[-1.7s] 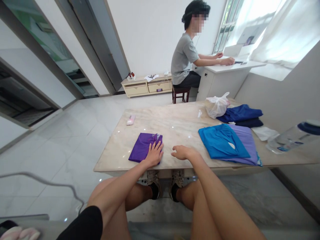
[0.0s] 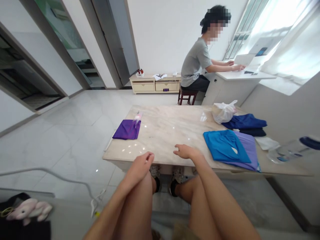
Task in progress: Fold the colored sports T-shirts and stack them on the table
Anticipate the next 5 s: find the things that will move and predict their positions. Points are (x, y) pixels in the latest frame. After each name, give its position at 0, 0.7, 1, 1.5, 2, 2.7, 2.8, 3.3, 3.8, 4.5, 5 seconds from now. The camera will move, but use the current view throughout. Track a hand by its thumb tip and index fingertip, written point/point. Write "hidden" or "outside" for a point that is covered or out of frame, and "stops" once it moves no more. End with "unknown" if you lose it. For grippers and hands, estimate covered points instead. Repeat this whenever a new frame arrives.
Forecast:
bright blue T-shirt with white logos: (225, 146) (225, 146) (225, 146) (225, 146) (226, 143) (218, 152) (212, 151) (209, 152) (207, 150) (194, 148) (161, 134)
left hand: (154, 155)/(156, 157) (168, 184)/(165, 182) (151, 185)/(155, 177) (146, 183)/(151, 177) (174, 188)/(178, 185) (171, 189)/(172, 188) (166, 190)/(168, 189) (151, 189)/(156, 188) (163, 180)/(166, 180) (183, 151)/(179, 138) (167, 127)/(166, 123)
right hand: (174, 152)/(175, 148) (178, 182)/(179, 175) (181, 183)/(180, 176) (219, 151)/(223, 149) (221, 150)/(221, 150) (196, 136)/(191, 129) (180, 139)/(176, 132) (194, 141)/(201, 134) (193, 149)/(195, 147) (191, 135)/(191, 138) (176, 128)/(179, 125)

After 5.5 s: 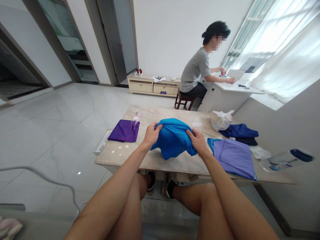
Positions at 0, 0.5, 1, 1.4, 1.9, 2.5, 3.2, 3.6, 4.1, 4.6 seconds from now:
bright blue T-shirt with white logos: (174, 137) (173, 142) (174, 144) (183, 149) (176, 145) (177, 143) (173, 151) (173, 155) (177, 145) (175, 145)
left hand: (161, 125)/(163, 126) (160, 130)/(161, 131) (176, 128)/(176, 128) (180, 149)/(175, 140) (161, 128)/(164, 127) (160, 124)/(161, 125) (164, 157)/(163, 150) (164, 158)/(159, 157) (163, 144)/(163, 138) (166, 151)/(163, 150)
right hand: (186, 130)/(183, 131) (192, 129)/(191, 133) (176, 143)/(176, 132) (185, 132)/(182, 132) (190, 137)/(190, 138) (203, 132)/(201, 132) unknown

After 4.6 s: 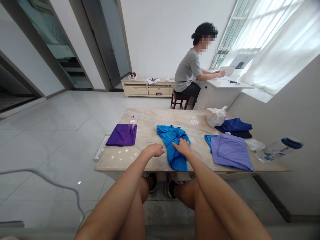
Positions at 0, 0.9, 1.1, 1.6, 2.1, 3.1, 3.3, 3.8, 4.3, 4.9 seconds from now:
bright blue T-shirt with white logos: (174, 145) (184, 148) (182, 137) (163, 142) (164, 151) (167, 175) (170, 177) (180, 120) (174, 139) (171, 150)
left hand: (165, 152)/(162, 151) (154, 145)/(154, 147) (158, 132)/(159, 138) (164, 133)/(161, 133) (152, 137)/(152, 136) (84, 155)/(84, 136) (108, 150)/(106, 149) (110, 130)/(109, 131) (180, 159)/(177, 143) (177, 137)/(174, 143)
right hand: (174, 143)/(179, 141) (188, 143)/(188, 142) (172, 137)/(167, 134) (170, 144)/(171, 134) (181, 139)/(182, 143) (225, 156)/(219, 148) (219, 158)/(218, 156) (235, 129)/(231, 124) (192, 142)/(187, 141) (184, 154)/(183, 148)

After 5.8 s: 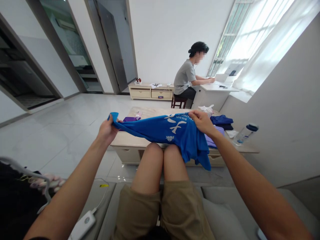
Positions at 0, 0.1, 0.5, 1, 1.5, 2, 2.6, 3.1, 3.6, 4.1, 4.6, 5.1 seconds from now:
bright blue T-shirt with white logos: (170, 132) (168, 129) (153, 145) (160, 134) (159, 131) (165, 137) (173, 137) (171, 126) (166, 130) (165, 135) (163, 130) (163, 131)
left hand: (114, 111)/(116, 118) (107, 106)/(107, 110) (118, 123)/(117, 126) (114, 116)/(114, 119) (110, 119)/(111, 120) (126, 135)/(126, 138) (156, 138)/(157, 142) (158, 139)/(158, 136) (144, 119)/(142, 121) (146, 128)/(143, 129) (142, 122)/(139, 122) (137, 117)/(136, 123)
right hand: (188, 113)/(187, 117) (190, 107)/(189, 111) (174, 152)/(173, 144) (189, 118)/(188, 122) (193, 111)/(192, 114) (190, 121)/(192, 125) (175, 124)/(177, 128) (180, 104)/(180, 108) (199, 109)/(198, 114) (194, 117)/(195, 124) (198, 107)/(196, 110) (193, 115)/(195, 121)

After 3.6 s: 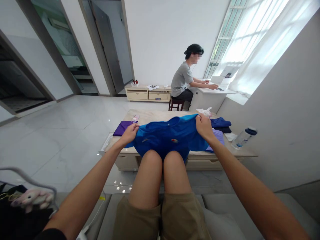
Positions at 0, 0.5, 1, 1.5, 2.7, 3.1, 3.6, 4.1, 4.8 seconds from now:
left hand: (140, 125)/(139, 128) (142, 135)/(139, 136) (138, 130)/(135, 129) (133, 124)/(132, 130) (136, 134)/(132, 130) (140, 118)/(136, 123) (144, 131)/(141, 125) (142, 121)/(139, 124) (137, 124)/(134, 127)
right hand: (198, 115)/(198, 120) (193, 123)/(194, 130) (197, 112)/(195, 115) (192, 121)/(194, 127) (189, 126)/(189, 129) (187, 118)/(189, 127) (181, 124)/(183, 130) (182, 123)/(180, 124) (185, 120)/(188, 121)

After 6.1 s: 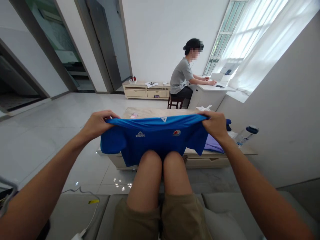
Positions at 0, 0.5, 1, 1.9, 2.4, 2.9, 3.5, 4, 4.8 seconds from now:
bright blue T-shirt with white logos: (158, 137) (156, 133) (159, 139) (161, 138) (157, 137) (160, 141) (161, 137) (162, 132) (161, 135)
left hand: (124, 124)/(121, 124) (106, 120)/(108, 120) (109, 127)/(107, 129) (108, 125)/(108, 126) (139, 127)/(137, 122) (151, 130)/(148, 126) (153, 124)/(150, 121) (140, 152)/(141, 147) (144, 143)/(144, 138)
right hand: (199, 119)/(195, 116) (209, 114)/(205, 113) (212, 112)/(212, 116) (214, 115)/(218, 120) (174, 125)/(176, 119) (171, 131)/(175, 127) (171, 123)/(174, 119) (183, 154)/(180, 149) (174, 144)/(177, 138)

